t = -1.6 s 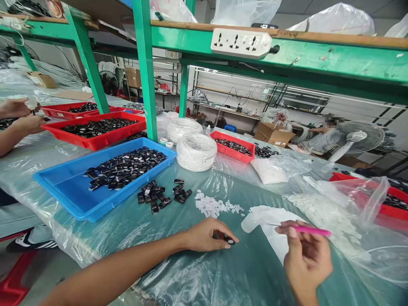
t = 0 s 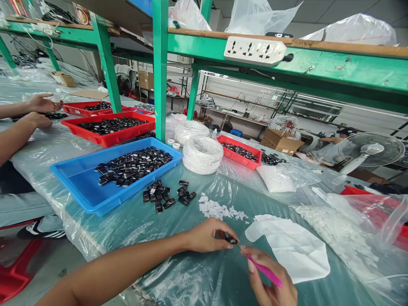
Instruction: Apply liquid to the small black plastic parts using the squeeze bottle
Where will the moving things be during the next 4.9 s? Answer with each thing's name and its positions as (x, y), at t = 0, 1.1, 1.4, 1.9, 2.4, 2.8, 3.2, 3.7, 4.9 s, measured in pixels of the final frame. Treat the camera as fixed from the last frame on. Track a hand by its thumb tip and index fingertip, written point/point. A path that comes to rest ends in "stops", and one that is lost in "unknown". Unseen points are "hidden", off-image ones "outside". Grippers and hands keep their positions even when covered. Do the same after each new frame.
small black plastic part: (227, 237) (232, 261) (232, 281) (231, 269) (233, 240) (231, 236) (229, 232) (226, 220) (230, 229)
pink-handled pick tool: (262, 269) (272, 235) (271, 231) (271, 231) (271, 231) (271, 231) (271, 231) (271, 231) hidden
tiny white plastic insert: hidden hidden hidden hidden (240, 232) (236, 232) (234, 234) (230, 222) (235, 231)
left hand: (235, 250)/(241, 244) (233, 275)/(246, 268) (230, 295)/(245, 292) (231, 285)/(246, 281) (237, 253)/(240, 250) (236, 245)/(234, 252) (235, 239)/(230, 249) (232, 224)/(234, 228) (234, 237)/(239, 235)
right hand: (251, 265)/(251, 257) (283, 242)/(273, 230) (228, 243)/(219, 227) (231, 236)/(224, 228) (242, 240)/(241, 232) (240, 241)/(237, 232) (238, 239)/(234, 228) (247, 229)/(245, 218) (245, 235)/(240, 231)

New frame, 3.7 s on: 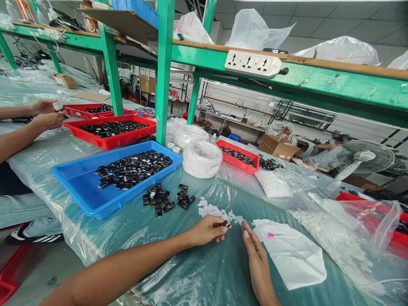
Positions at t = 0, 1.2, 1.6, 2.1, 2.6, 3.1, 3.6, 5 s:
small black plastic part: (226, 224) (229, 233) (230, 239) (231, 238) (230, 237) (230, 239) (221, 207) (231, 219)
tiny white plastic insert: (229, 226) (235, 235) (235, 239) (236, 237) (235, 241) hidden hidden hidden
left hand: (232, 228)/(233, 232) (234, 241)/(238, 239) (235, 250)/(240, 250) (237, 247)/(239, 252) (236, 244)/(236, 253) (239, 246)/(236, 255) (224, 214)/(230, 202) (236, 228)/(230, 218)
right hand: (246, 233)/(244, 222) (244, 239)/(239, 235) (243, 239)/(239, 234) (240, 244)/(237, 235) (239, 246)/(235, 235) (238, 246)/(235, 238) (243, 243)/(241, 230) (246, 246)/(240, 235)

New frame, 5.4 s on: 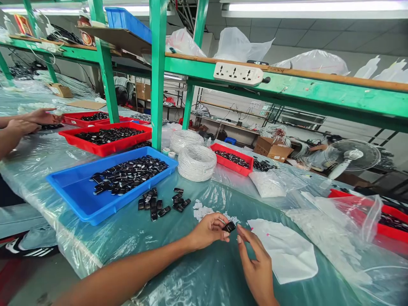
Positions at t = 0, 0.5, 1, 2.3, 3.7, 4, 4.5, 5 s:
small black plastic part: (229, 227) (233, 234) (229, 232) (222, 238) stops
translucent squeeze bottle: hidden hidden hidden (255, 230) (247, 245) stops
left hand: (233, 237)/(230, 227) (229, 231)/(236, 238) (230, 237)/(236, 233) (231, 248)/(228, 240) (229, 247)/(225, 239) (229, 248)/(225, 237) (227, 244)/(228, 241) (228, 245)/(229, 240)
right hand: (241, 242)/(237, 228) (241, 237)/(239, 229) (235, 238)/(234, 232) (259, 232)/(252, 231) (248, 241)/(246, 236) (243, 246)/(245, 237) (243, 248)/(246, 238) (247, 245)/(247, 238)

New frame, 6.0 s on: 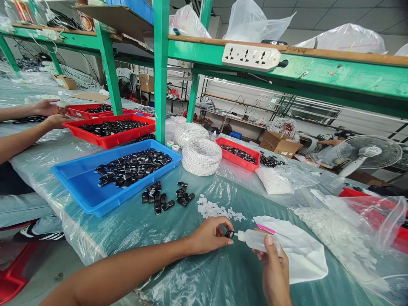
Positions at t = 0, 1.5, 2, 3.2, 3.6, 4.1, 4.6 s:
small black plastic part: (228, 232) (227, 231) (222, 212) (221, 210) (222, 214) (232, 234) (231, 233)
translucent squeeze bottle: (258, 241) (259, 238) (263, 231) stops
tiny white plastic insert: hidden hidden hidden (223, 240) (225, 238) (237, 231) (236, 233)
left hand: (235, 245)/(234, 235) (235, 243)/(232, 233) (229, 217)/(229, 218) (228, 215)/(227, 218) (229, 219)/(229, 221) (236, 241)/(238, 246) (235, 239)/(234, 248)
right hand: (267, 236)/(256, 231) (270, 237)/(259, 229) (258, 230)/(263, 223) (228, 241)/(223, 243) (228, 241)/(223, 236) (240, 237)/(238, 230) (238, 239)/(235, 230)

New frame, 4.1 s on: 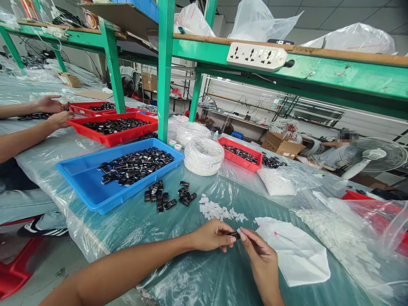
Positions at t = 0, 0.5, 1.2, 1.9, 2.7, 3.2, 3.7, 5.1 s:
small black plastic part: (234, 235) (233, 233) (233, 227) (230, 229) (233, 232) (232, 234) (230, 225) (233, 236)
left hand: (238, 241)/(240, 246) (237, 239)/(236, 249) (237, 228)/(233, 242) (239, 236)/(243, 236) (238, 238)/(244, 239) (240, 239)/(243, 247) (237, 229)/(238, 233) (243, 244)/(244, 247)
right hand: (243, 238)/(240, 230) (241, 240)/(238, 231) (240, 238)/(237, 223) (245, 236)/(243, 238) (243, 241)/(240, 233) (242, 243)/(239, 235) (244, 239)/(244, 227) (232, 250)/(237, 227)

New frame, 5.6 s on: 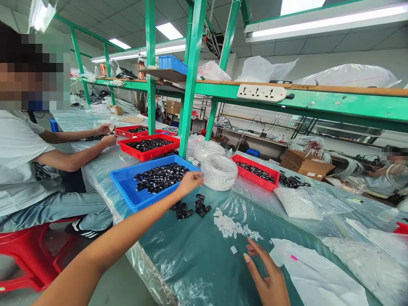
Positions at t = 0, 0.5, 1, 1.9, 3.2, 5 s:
small black plastic part: hidden hidden hidden (187, 207) (235, 217) (231, 222)
left hand: (206, 178)/(204, 175) (200, 187)/(196, 194) (193, 207)/(196, 202) (186, 211)/(195, 208) (236, 210)/(238, 217) (237, 228)/(236, 225)
right hand: (248, 255)/(248, 238) (248, 259)/(242, 247) (247, 259)/(240, 252) stops

